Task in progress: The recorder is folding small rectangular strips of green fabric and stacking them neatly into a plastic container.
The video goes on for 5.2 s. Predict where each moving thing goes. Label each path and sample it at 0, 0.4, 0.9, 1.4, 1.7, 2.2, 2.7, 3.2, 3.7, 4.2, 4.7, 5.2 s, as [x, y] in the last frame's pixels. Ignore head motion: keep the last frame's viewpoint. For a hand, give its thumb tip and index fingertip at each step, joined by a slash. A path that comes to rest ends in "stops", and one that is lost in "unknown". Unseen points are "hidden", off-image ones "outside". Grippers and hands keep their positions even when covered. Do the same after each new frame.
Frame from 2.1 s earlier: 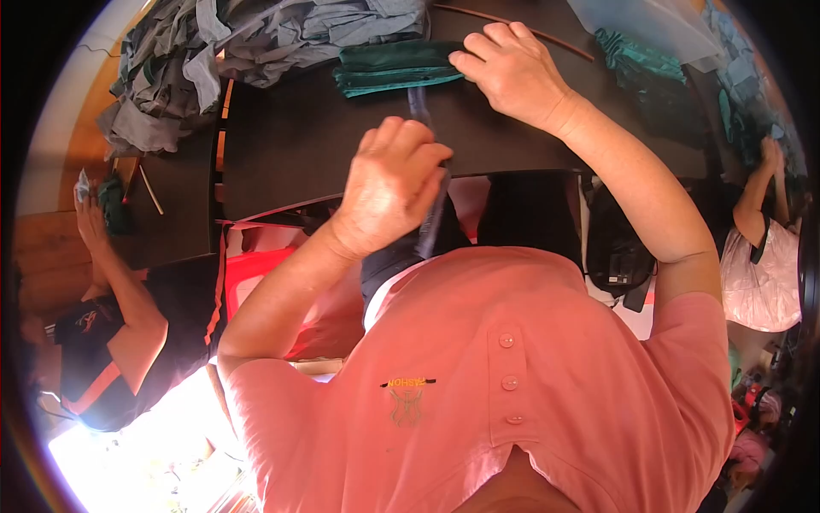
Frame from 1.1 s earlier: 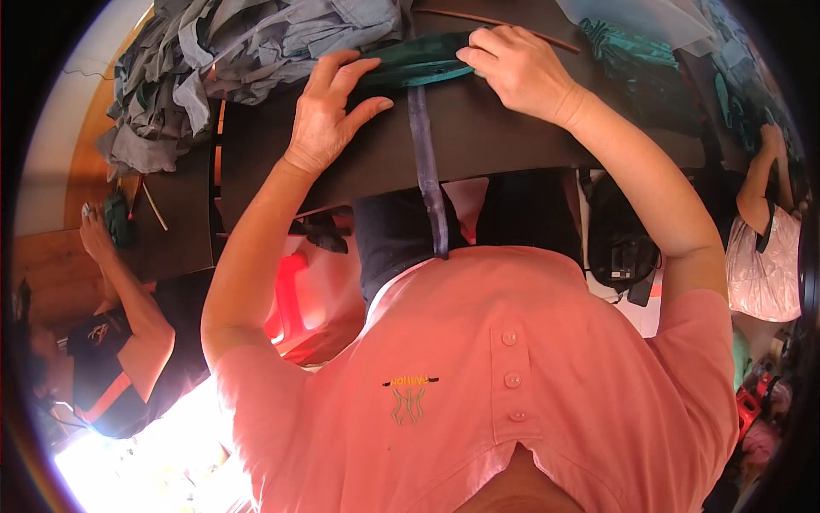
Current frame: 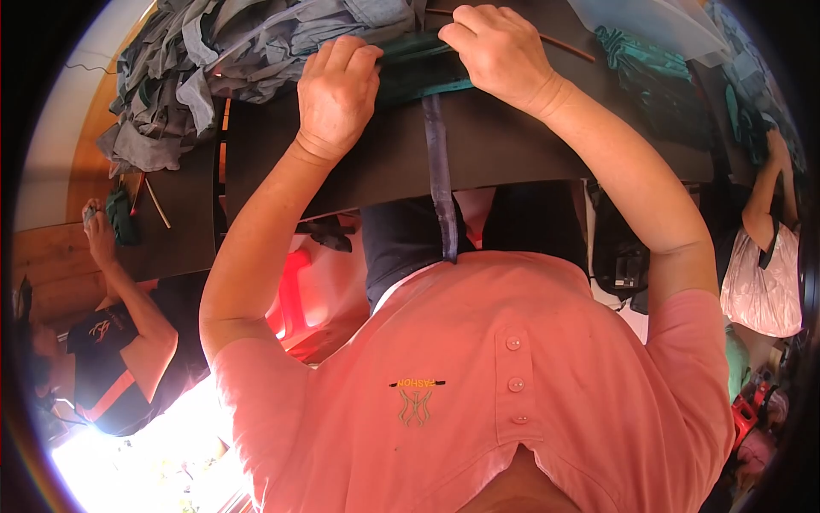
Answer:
purple-grey fabric ribbon: [437, 153] [437, 153] [437, 153] [437, 153] [437, 153] [429, 152] [368, 144] [488, 204] stops
green velvet strip: hidden hidden hidden hidden hidden hidden hidden hidden hidden [655, 80] [664, 66] [567, 125]
left hand: [372, 68]/[378, 54] [379, 101]/[388, 85] [386, 107]/[386, 92] [376, 110]/[379, 95] [371, 105]/[375, 81] [426, 112]/[445, 85] [420, 118]/[435, 95] [421, 109]/[435, 80] [401, 98]/[418, 77] [611, 57]/[628, 59] [639, 38]/[641, 36] [502, 114]/[505, 92]
right hand: [459, 45]/[453, 40] [480, 78]/[479, 76] [481, 81]/[478, 80] [476, 89]/[474, 88] [459, 60]/[459, 55] outside outside outside [598, 57]/[600, 49] [690, 97]/[692, 94] [684, 88]/[690, 82] [647, 128]/[654, 113]

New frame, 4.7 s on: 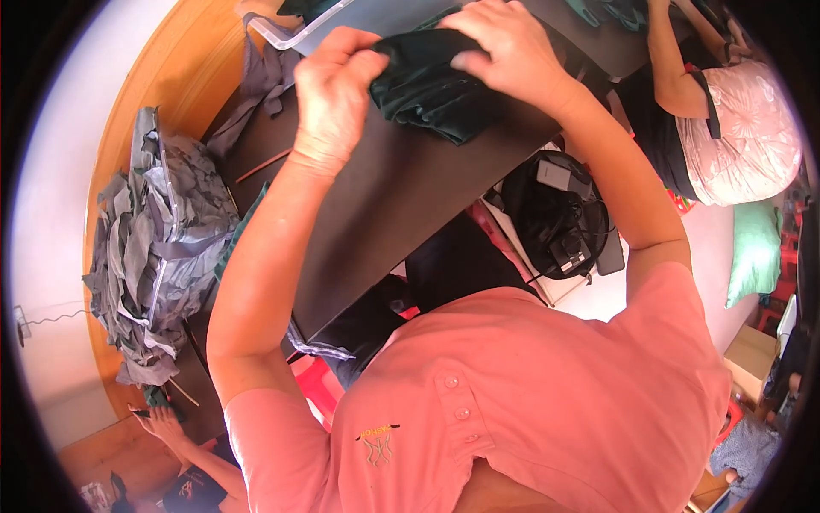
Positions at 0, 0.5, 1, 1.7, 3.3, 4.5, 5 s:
green velvet strip: [423, 51] [385, 199] [389, 199] [394, 193] [235, 232] [246, 243] [249, 242]
left hand: [370, 59]/[377, 49] [324, 239]/[316, 216] [339, 231]/[333, 226] [328, 213]/[328, 218] [209, 263]/[200, 261] [242, 265]/[239, 261] [256, 269]/[243, 270]
right hand: [467, 47]/[465, 34] [459, 130]/[451, 111] [452, 144]/[447, 135] [458, 135]/[464, 130] [253, 178]/[252, 173] [277, 198]/[274, 200] [290, 212]/[287, 209]

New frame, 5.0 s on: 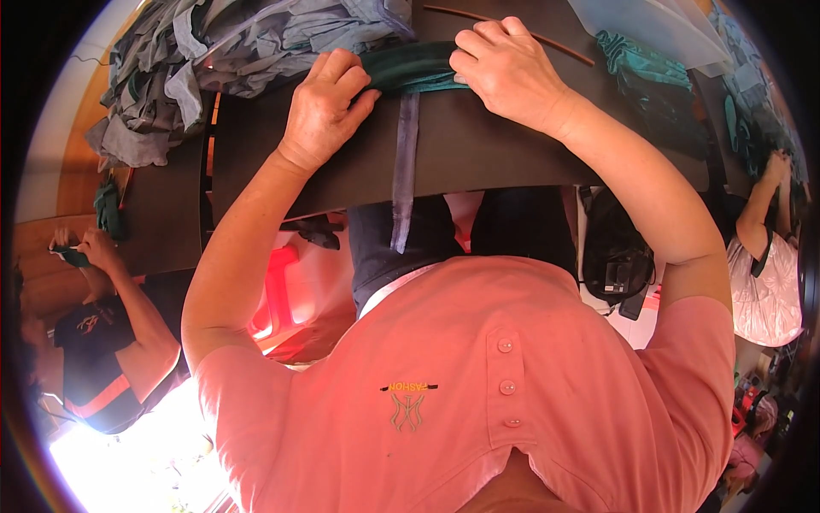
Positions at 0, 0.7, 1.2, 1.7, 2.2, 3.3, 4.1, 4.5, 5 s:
green velvet strip: [410, 60] [403, 46] [428, 42] hidden hidden hidden hidden hidden hidden
green velvet strip: hidden hidden hidden [647, 99] [651, 96] [595, 150] [595, 150] [595, 150] hidden
green velvet strip: hidden hidden hidden hidden hidden [652, 96] [605, 141] [602, 141] [598, 139]
left hand: [373, 95]/[364, 84] [366, 85]/[350, 73] [348, 88]/[341, 74] [591, 89]/[608, 75] [574, 64]/[598, 63] [601, 68]/[616, 64] [510, 134]/[544, 127] [506, 127]/[546, 123] [523, 130]/[551, 118]
right hand: [464, 71]/[468, 66] [462, 60]/[467, 55] [509, 58]/[507, 34] [685, 125]/[688, 118] [685, 136]/[690, 129] [681, 116]/[690, 110] [648, 160]/[649, 146] [650, 165]/[649, 151] [622, 172]/[641, 145]

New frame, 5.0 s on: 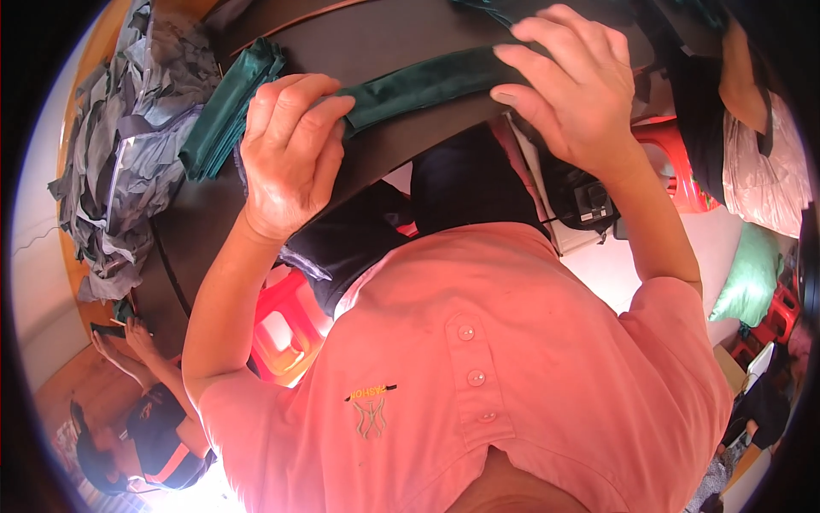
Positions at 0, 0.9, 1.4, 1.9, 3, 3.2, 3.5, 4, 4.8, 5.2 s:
green velvet strip: [423, 82] [415, 108] stops
green velvet strip: hidden hidden outside outside outside outside [237, 128] [202, 394] [400, 87] [395, 73]
left hand: [342, 126]/[354, 98] [399, 54]/[410, 26] [472, 6]/outside outside [414, 9]/[431, 12] [388, 70]/[400, 40] [397, 135]/[376, 67] [300, 165]/[253, 146] [309, 111]/[355, 112] [305, 89]/[334, 85]
right hand: [498, 96]/[500, 50] outside outside outside unknown

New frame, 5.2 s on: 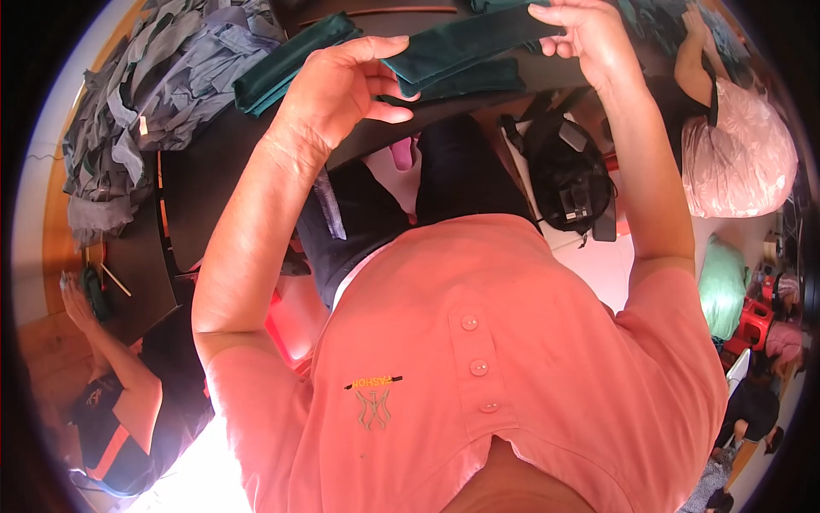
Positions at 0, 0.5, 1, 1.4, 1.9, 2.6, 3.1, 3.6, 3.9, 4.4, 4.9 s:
green velvet strip: [469, 41] [447, 60] [457, 67] [463, 66] [461, 64] [455, 62] [493, 21] [463, 25] [453, 22] [430, 18] [452, 21]
left hand: [397, 40]/[408, 50] [399, 64]/[387, 65] [382, 65]/[398, 52] [387, 88]/[396, 75] [389, 87]/[394, 74] [396, 82]/[401, 57] [485, 38]/[483, 30] [474, 9]/[475, 4] outside [432, 10]/outside [443, 31]/[458, 2]
right hand: [534, 9]/[542, 12] [501, 44]/[503, 34] [523, 37]/[513, 38] [523, 57]/[516, 45] [523, 60]/[521, 48] [513, 52]/[506, 39] [510, 30]/[511, 14] [485, 6]/outside outside outside outside

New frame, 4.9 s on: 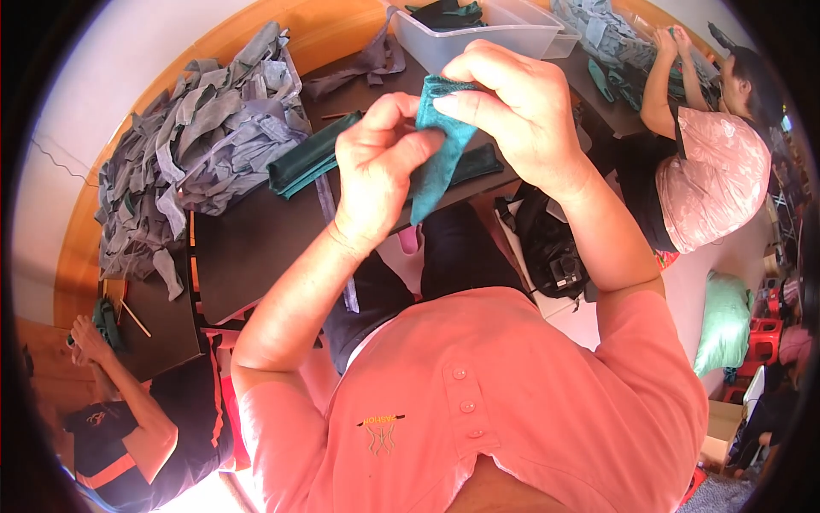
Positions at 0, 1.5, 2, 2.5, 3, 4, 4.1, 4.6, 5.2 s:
green velvet strip: [441, 144] [476, 234] [472, 230] [484, 210] [472, 213] [438, 165] [435, 168] [434, 178] [436, 175]
left hand: [437, 142]/[446, 117] [452, 258]/[471, 255] [437, 267]/[452, 263] [443, 255]/[435, 233] [415, 234]/[409, 222] [380, 170]/[377, 178] [381, 174]/[376, 179] [377, 196]/[370, 197] [370, 196]/[389, 188]
right hand: [446, 104]/[450, 90] [468, 214]/[482, 199] [480, 197]/[495, 187] [535, 154]/[533, 141] [538, 173]/[536, 168] [486, 147]/[498, 144] [485, 147]/[495, 148] [482, 153]/[498, 144] [479, 158]/[486, 154]

